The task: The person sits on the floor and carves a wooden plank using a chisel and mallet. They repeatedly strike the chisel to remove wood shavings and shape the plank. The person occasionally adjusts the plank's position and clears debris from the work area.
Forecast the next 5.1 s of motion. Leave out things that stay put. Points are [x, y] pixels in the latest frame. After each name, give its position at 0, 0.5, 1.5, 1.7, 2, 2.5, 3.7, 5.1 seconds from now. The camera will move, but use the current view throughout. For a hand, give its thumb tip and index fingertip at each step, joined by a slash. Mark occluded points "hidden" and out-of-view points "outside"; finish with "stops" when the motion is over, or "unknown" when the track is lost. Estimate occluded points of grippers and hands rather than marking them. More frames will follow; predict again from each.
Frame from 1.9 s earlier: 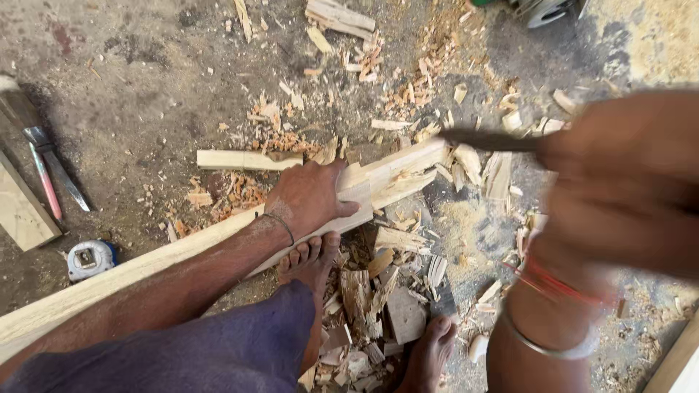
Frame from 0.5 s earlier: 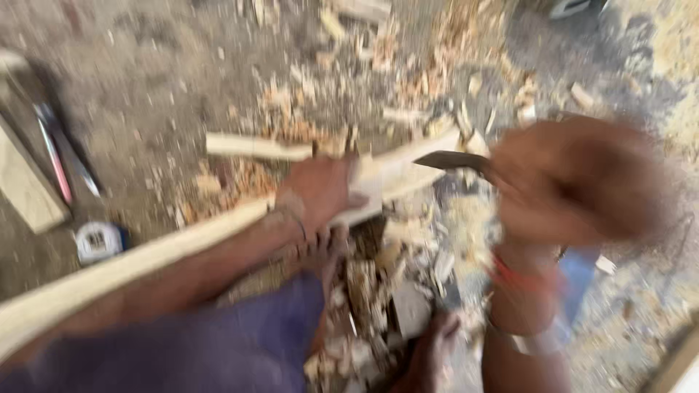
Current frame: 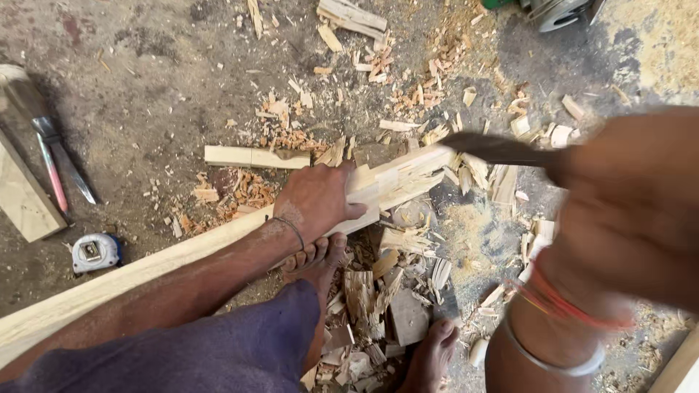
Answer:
wood-handled chisel: [552, 160] [597, 175] [638, 157] [432, 154] [633, 146] [617, 143] [435, 159] [412, 195]
left hand: [366, 216]/[345, 179] [366, 215]/[344, 182] [366, 212]/[344, 173] [362, 208]/[338, 176] [367, 212]/[342, 179] [364, 211]/[339, 182] [348, 217]/[329, 182] [346, 219]/[327, 186]
right hand: outside/[608, 181] outside/[640, 191] outside/[643, 168] [526, 126]/[481, 126] outside/[648, 145] outside/[632, 159] [561, 148]/[492, 138] [447, 152]/[439, 142]

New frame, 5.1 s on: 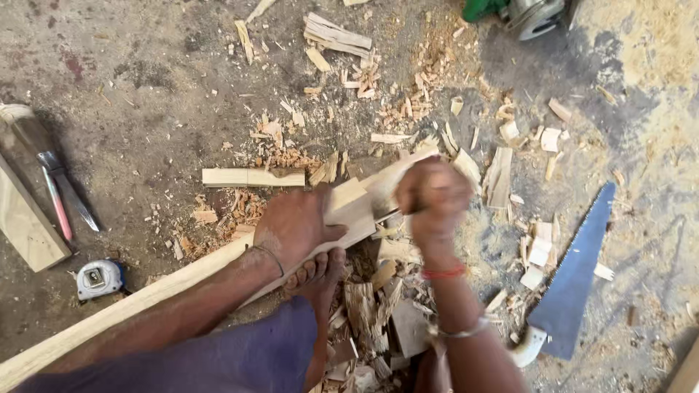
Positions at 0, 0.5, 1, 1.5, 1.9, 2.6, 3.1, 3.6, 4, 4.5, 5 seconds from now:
wood-handled chisel: [404, 205] [417, 185] [450, 174] [427, 175] [441, 178] [418, 190] [442, 185] [478, 175] [440, 186] [468, 180] [492, 181]
right hand: [435, 162]/[427, 152] [489, 178]/[445, 174] [518, 196]/[460, 189] [464, 191]/[438, 178] [508, 232]/[455, 205] [432, 176]/[431, 170] [482, 189]/[470, 179] [522, 194]/[477, 196] [497, 185]/[470, 174] [562, 212]/[503, 197] [561, 206]/[510, 192]

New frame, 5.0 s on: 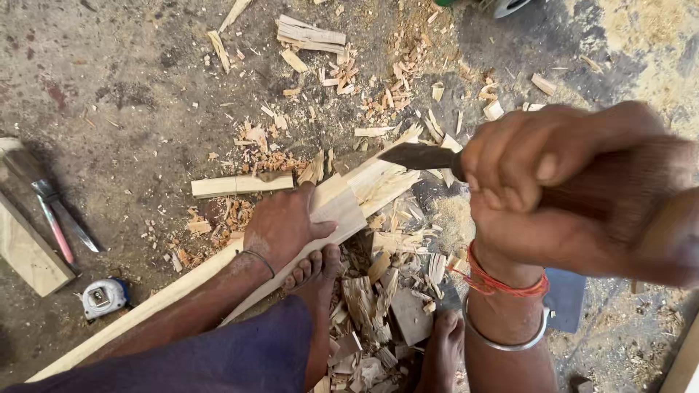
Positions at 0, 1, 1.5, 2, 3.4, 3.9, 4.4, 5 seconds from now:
wood-handled chisel: [461, 164] [401, 163] [377, 186] [373, 196] [403, 164] [389, 178] [417, 173] [427, 162]
left hand: [336, 232]/[306, 208] [336, 231]/[304, 209] [335, 229]/[305, 204] [332, 231]/[302, 209] [335, 227]/[305, 201] [337, 228]/[312, 192] [336, 228]/[306, 201] [335, 230]/[303, 205]
right hand: [527, 181]/[480, 173] [451, 160]/[427, 178] [408, 150]/[401, 172] [403, 145]/[393, 157] [475, 133]/[426, 145] [437, 154]/[416, 172] [489, 176]/[440, 169] [487, 169]/[442, 172]

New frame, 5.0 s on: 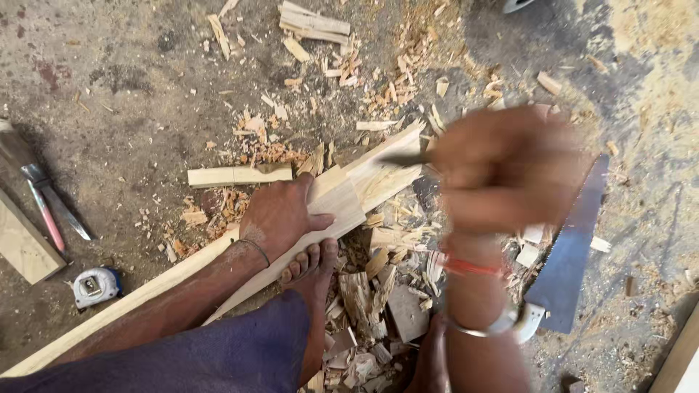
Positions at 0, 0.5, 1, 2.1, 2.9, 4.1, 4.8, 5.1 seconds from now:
wood-handled chisel: [430, 158] [388, 174] [381, 182] [440, 125] [402, 143] [504, 176] [385, 173] [491, 145]
long pale wooden plank: [213, 254] [214, 251] [213, 253] [215, 253] [215, 249] [261, 258] [201, 263] [203, 264]
left hand: [332, 224]/[302, 198] [333, 221]/[304, 199] [332, 224]/[303, 198] [332, 221]/[302, 198] [337, 220]/[306, 195] [306, 238]/[282, 200] [324, 231]/[293, 202] [328, 235]/[297, 204]
right hand: [491, 167]/[445, 169] [472, 140]/[444, 148] [418, 139]/[404, 141] [526, 97]/[473, 93] [449, 79]/[420, 102] [645, 124]/[557, 127] [403, 117]/[401, 139] [551, 122]/[515, 158]

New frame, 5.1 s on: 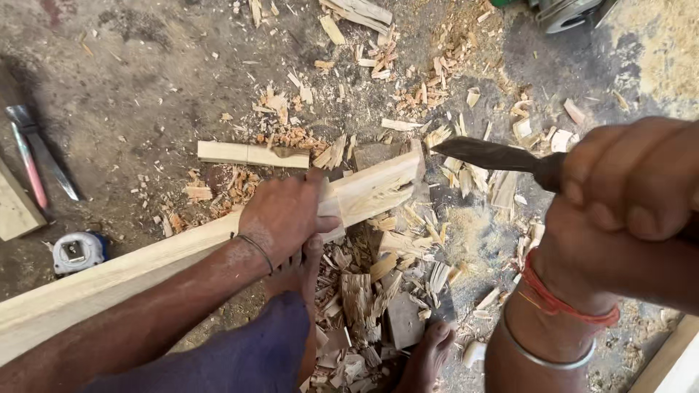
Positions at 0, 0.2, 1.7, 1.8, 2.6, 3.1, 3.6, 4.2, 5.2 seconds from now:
wood-handled chisel: [546, 170] [424, 181] [433, 183] [516, 158] [418, 177] [424, 170] [424, 174] [491, 153] [504, 154]
left hand: [338, 230]/[308, 193] [340, 227]/[309, 182] [341, 219]/[309, 181] [339, 221]/[310, 185] [340, 220]/[311, 187] [338, 215]/[310, 179] [342, 215]/[311, 181] [341, 220]/[309, 185] [340, 222]/[309, 183]
right hand: [621, 159]/[569, 188] [503, 121]/[466, 149] [518, 157]/[476, 170] [650, 177]/[570, 183] [501, 141]/[457, 147] [503, 134]/[470, 147] [522, 133]/[474, 141] [618, 152]/[554, 157] [656, 151]/[567, 142]

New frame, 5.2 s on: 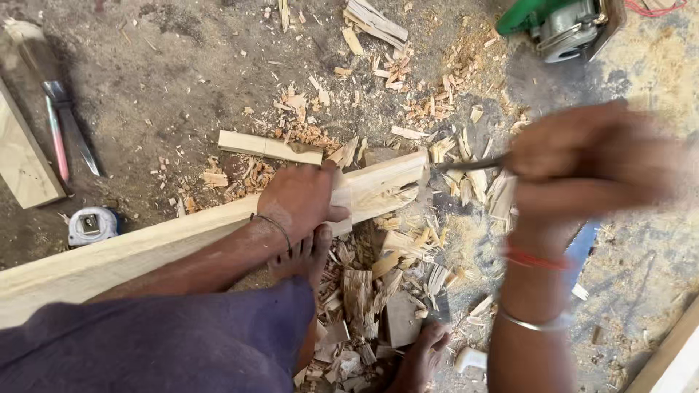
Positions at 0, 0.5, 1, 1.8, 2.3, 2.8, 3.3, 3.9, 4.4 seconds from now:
wood-handled chisel: [507, 162] [497, 153] [457, 173] [537, 216] [549, 216] [578, 209] [539, 204] [522, 194] [488, 180]
long pale wooden plank: [213, 226] [214, 225] [215, 227] [241, 266] [314, 245] [305, 245] [308, 244] [275, 245] [215, 242]
left hand: [348, 218]/[320, 180] [351, 221]/[323, 177] [348, 220]/[321, 183] [338, 245]/[329, 223] [324, 255]/[327, 214] [300, 248]/[299, 207] [296, 234]/[283, 197] [307, 235]/[287, 199] [333, 227]/[309, 196]
right hand: [644, 163]/[564, 153] [633, 147]/[555, 148] [540, 147]/[492, 148] [662, 205]/[589, 188] [652, 210]/[569, 192] [676, 246]/[589, 210] [644, 245]/[556, 225] [599, 200]/[532, 182] [611, 201]/[527, 176]

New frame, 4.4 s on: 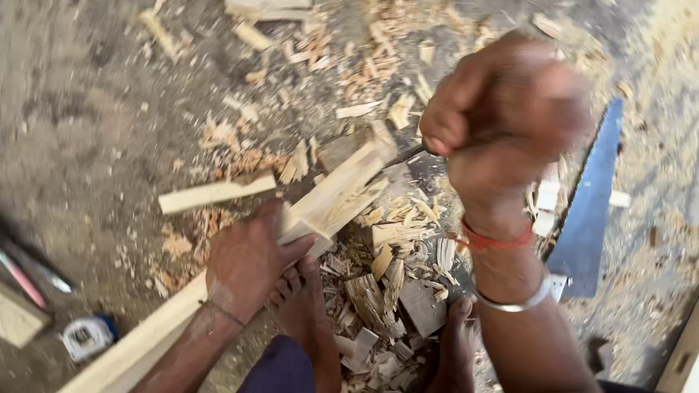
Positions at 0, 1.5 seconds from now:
wood-handled chisel: [430, 146] [404, 150]
left hand: [310, 240]/[275, 217] [315, 232]/[279, 201]
right hand: [591, 123]/[480, 120] [544, 32]/[451, 71]

